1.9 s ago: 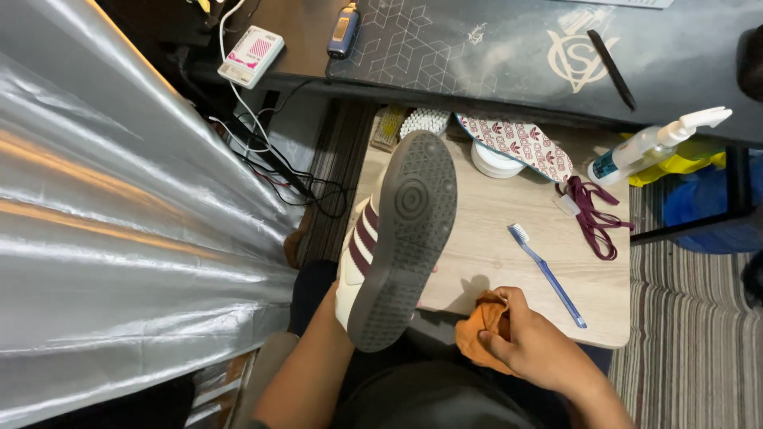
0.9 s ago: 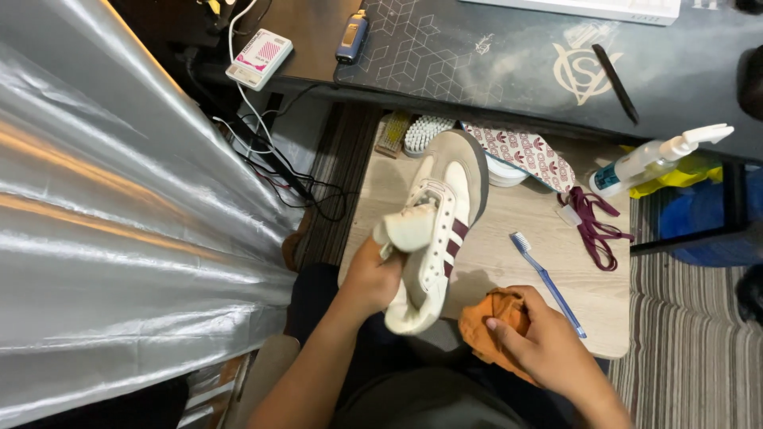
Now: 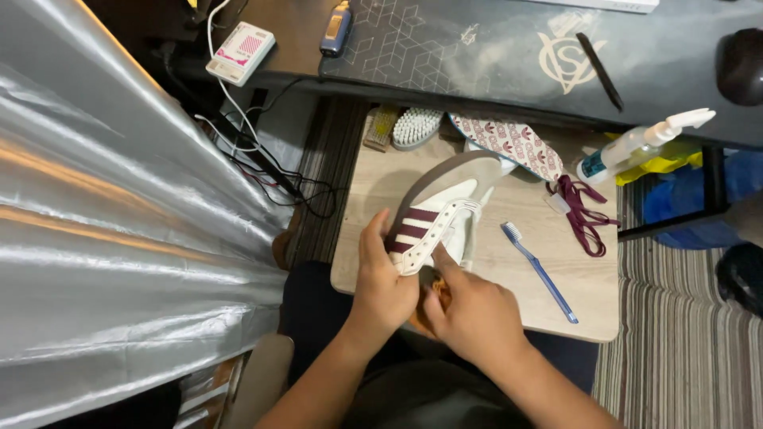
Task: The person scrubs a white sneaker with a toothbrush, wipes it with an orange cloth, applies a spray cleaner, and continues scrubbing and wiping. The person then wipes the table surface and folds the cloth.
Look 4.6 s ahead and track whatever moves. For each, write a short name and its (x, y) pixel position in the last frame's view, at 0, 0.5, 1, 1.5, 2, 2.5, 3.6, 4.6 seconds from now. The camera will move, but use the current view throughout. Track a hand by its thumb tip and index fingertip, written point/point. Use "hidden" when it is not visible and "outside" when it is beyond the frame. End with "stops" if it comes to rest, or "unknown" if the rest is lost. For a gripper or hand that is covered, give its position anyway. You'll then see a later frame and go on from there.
white sneaker with maroon stripes: (439, 217) (432, 217) (443, 219) (437, 224) (403, 225) (393, 218) (382, 205) (383, 187)
orange cloth: (429, 305) (446, 330) (443, 342) (472, 343) (494, 302) (464, 287) stops
left hand: (411, 252)/(382, 211) (421, 247)/(393, 215) (428, 256)/(400, 222) (428, 258)/(394, 222) (388, 249)/(382, 210) (385, 247)/(362, 193) (349, 246)/(334, 216) (341, 215)/(330, 171)
right hand: (429, 294)/(433, 242) (444, 309)/(467, 242) (437, 307)/(454, 246) (469, 316)/(467, 287) (499, 301)/(505, 264) (453, 301)/(473, 259) (463, 294)/(472, 268) (463, 295)/(473, 270)

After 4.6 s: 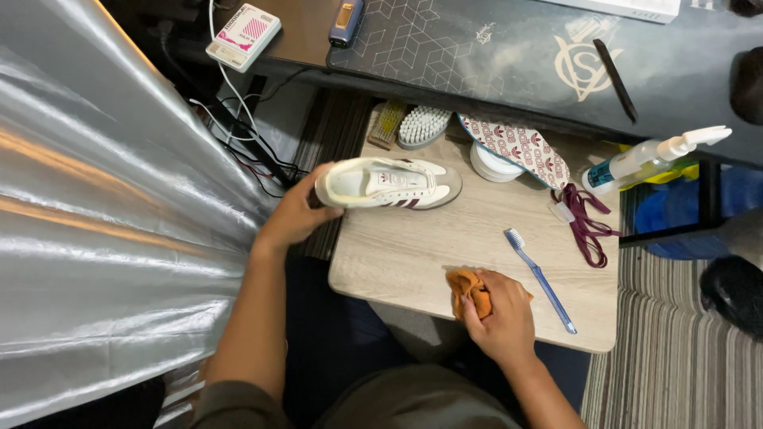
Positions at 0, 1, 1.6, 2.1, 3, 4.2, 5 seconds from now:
white sneaker with maroon stripes: (389, 185) (411, 165) stops
orange cloth: (470, 293) (497, 279) (334, 251) (400, 342) (535, 257) (645, 303) (429, 282)
blue toothbrush: (541, 280) (541, 280) (541, 280) (541, 280) (437, 301) (392, 312) (391, 259)
left hand: (344, 212)/(335, 165) (353, 189)/(325, 151) (246, 250)/(246, 224) (379, 329)/(383, 334) (422, 310)/(434, 300) (409, 299)/(406, 295) (429, 280)/(425, 259)
right hand: (466, 299)/(477, 274) (487, 281)/(501, 264) (324, 284)/(305, 264) (400, 344)/(384, 333) (503, 276)/(505, 249) (647, 322)/(665, 299) (466, 244)/(440, 250)

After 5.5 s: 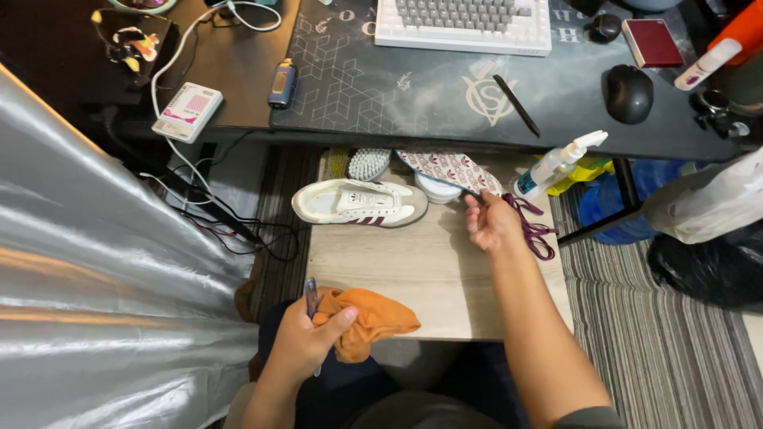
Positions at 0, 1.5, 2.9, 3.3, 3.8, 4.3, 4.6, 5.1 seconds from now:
orange cloth: (367, 319) (446, 328) (452, 309) (477, 313) (491, 307) (472, 299) (467, 291) (459, 313)
blue toothbrush: (312, 312) (394, 310) (367, 337) (398, 362) (401, 341) (388, 324) (385, 324) (363, 306)
patterned insole: (453, 172) (425, 264) stops
left hand: (351, 309)/(346, 313) (427, 331)/(415, 318) (400, 336)/(394, 337) (421, 339)/(415, 346) (434, 319)/(430, 319) (401, 311)/(410, 288) (397, 314)/(393, 308) (394, 291)/(400, 280)
right hand: (482, 192)/(477, 195) (453, 293)/(457, 325) (492, 332)/(492, 295) (518, 315)/(506, 272) (549, 308)/(551, 276) (527, 306)/(536, 270) (536, 304)/(530, 296) (530, 280)/(495, 268)

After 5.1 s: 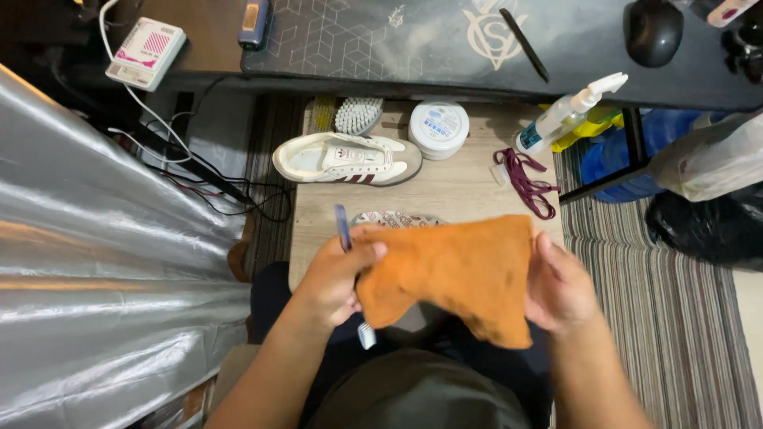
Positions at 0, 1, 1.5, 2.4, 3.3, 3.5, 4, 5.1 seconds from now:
orange cloth: (453, 274) (456, 298) (440, 257) (424, 306) (389, 287) (364, 293) (350, 295) (416, 130)
blue toothbrush: (352, 268) (374, 291) (358, 277) (389, 306) (344, 283) (319, 288) (306, 281) (340, 184)
round white jar: (439, 130) (439, 130) (439, 130) (439, 130) (441, 124) (456, 126) (484, 127) (484, 127)
left hand: (385, 252)/(391, 240) (397, 315)/(403, 262) (403, 266)/(390, 266) (427, 347)/(416, 276) (379, 275)/(375, 257) (352, 275)/(348, 261) (340, 277)/(342, 252) (359, 152)/(349, 148)
right hand: (530, 239)/(493, 227) (490, 305)/(472, 283) (490, 257)/(497, 225) (463, 308)/(452, 291) (431, 158)/(418, 138) (455, 156)/(435, 130) (389, 162)/(388, 131) (428, 135)/(429, 127)

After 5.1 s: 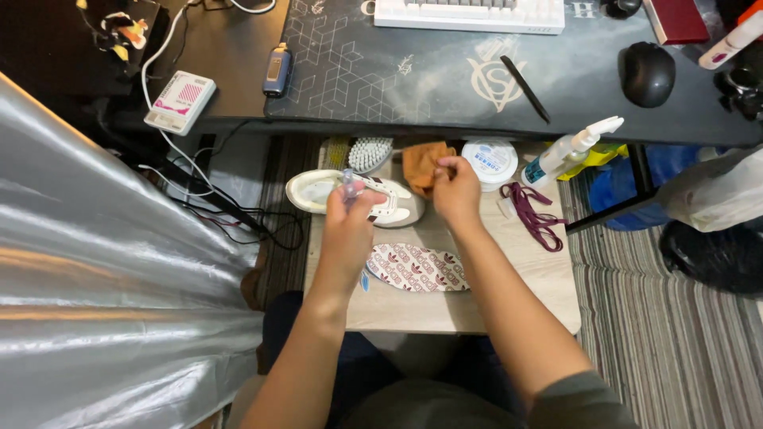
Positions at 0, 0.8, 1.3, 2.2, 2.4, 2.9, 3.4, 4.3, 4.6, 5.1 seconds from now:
blue toothbrush: (354, 220) (507, 294) (555, 284) (516, 269) (504, 273) (486, 287) (505, 268) (519, 241) stops
patterned insole: (420, 268) (420, 268) (420, 268) (420, 268) (420, 268) (420, 268) (420, 268) (426, 274) (421, 284) (421, 285)
clear toothbrush cap: (507, 209) (507, 209) (489, 214) (454, 224) (447, 227) (454, 259) (479, 239) (487, 208) stops
left hand: (372, 192)/(363, 187) (504, 328)/(550, 324) (510, 234)/(528, 224) (456, 229)/(454, 211) (445, 230)/(443, 215) (456, 263)/(458, 241) (430, 267)/(422, 238) (378, 266)/(367, 265) (366, 273)/(361, 271) (355, 274)/(359, 269)
right hand: (437, 172)/(439, 164) (516, 297)/(498, 291) (561, 303)/(553, 299) (523, 290)/(519, 268) (512, 292)/(507, 270) (496, 302)/(491, 282) (509, 281)/(510, 266) (481, 276)/(482, 258) (482, 282)/(483, 268) (487, 276)/(489, 271)

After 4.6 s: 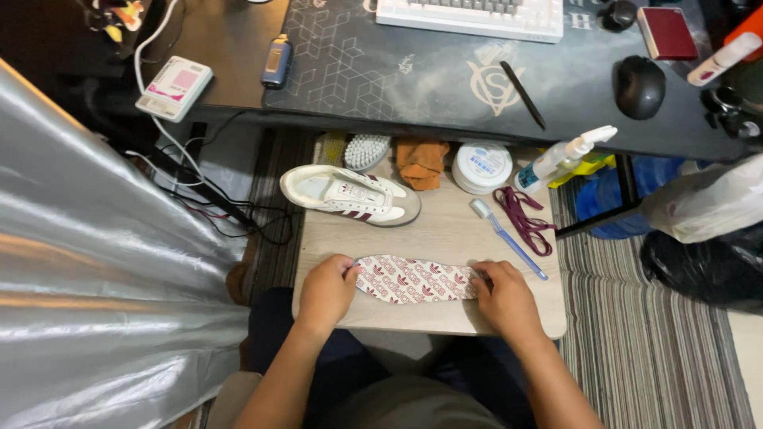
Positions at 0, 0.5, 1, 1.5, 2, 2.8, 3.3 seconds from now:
left hand: (358, 269)/(353, 267) (347, 269)/(352, 264) (365, 270)/(353, 265) (351, 253)/(347, 250) (365, 166)/(350, 158) (370, 157)/(367, 159) (387, 163)/(363, 147)
right hand: (473, 281)/(474, 268) (478, 275)/(480, 271) (485, 271)/(490, 274) (461, 248)/(464, 254) (394, 247)/(394, 212) (401, 250)/(394, 214) (408, 248)/(396, 215)

